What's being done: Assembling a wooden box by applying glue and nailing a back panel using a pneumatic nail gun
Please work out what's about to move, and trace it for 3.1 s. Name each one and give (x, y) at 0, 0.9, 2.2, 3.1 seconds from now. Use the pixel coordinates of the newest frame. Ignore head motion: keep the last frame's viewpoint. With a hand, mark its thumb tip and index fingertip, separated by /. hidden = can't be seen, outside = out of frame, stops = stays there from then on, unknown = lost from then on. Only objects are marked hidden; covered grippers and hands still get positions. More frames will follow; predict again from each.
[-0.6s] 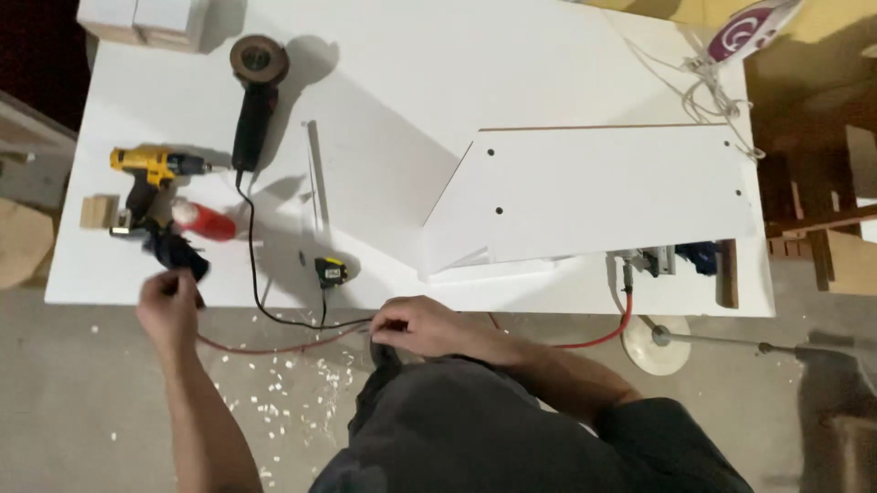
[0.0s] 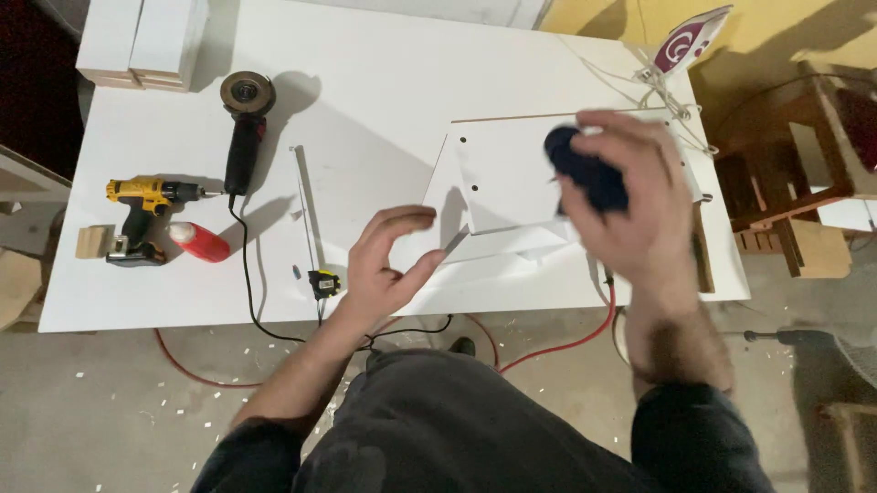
dark navy cloth: (586, 171) (657, 87) (204, 320) (187, 271)
left hand: (449, 257)/(428, 217) (494, 210)/(428, 165) (199, 319)/(179, 328) (443, 275)/(409, 233)
right hand: (544, 182)/(554, 143) (640, 116)/(612, 98) (379, 328)/(364, 313) (585, 227)/(599, 213)

